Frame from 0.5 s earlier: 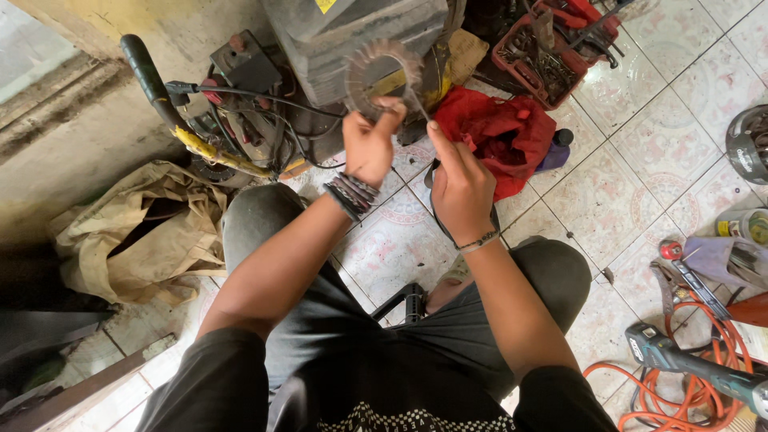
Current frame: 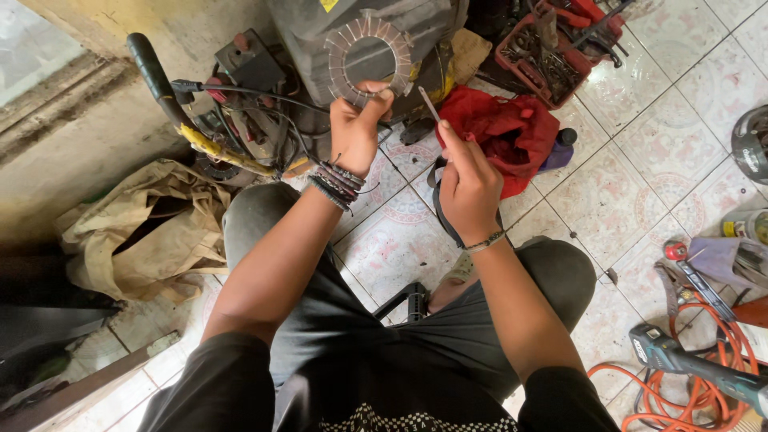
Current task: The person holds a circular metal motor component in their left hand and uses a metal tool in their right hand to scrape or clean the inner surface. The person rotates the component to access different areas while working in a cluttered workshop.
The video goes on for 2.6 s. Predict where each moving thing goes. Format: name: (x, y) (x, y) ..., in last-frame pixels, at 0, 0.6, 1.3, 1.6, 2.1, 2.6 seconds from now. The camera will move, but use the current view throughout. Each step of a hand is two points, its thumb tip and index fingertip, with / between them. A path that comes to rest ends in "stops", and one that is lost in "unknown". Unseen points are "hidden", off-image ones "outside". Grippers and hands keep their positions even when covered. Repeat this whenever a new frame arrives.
toothed metal ring (clutch plate): (370, 60) (394, 77) (391, 73) (401, 84) (353, 52) (410, 87)
thin metal file: (431, 107) (429, 106) (428, 103) (431, 103) (426, 113) (457, 115)
left hand: (388, 92)/(390, 97) (409, 108)/(413, 105) (407, 100)/(411, 100) (416, 113)/(421, 113) (375, 82)/(382, 99) (409, 106)/(414, 100)
right hand: (460, 152)/(445, 125) (454, 150)/(435, 120) (452, 148)/(433, 118) (453, 147)/(435, 116) (457, 157)/(440, 128) (477, 155)/(467, 129)

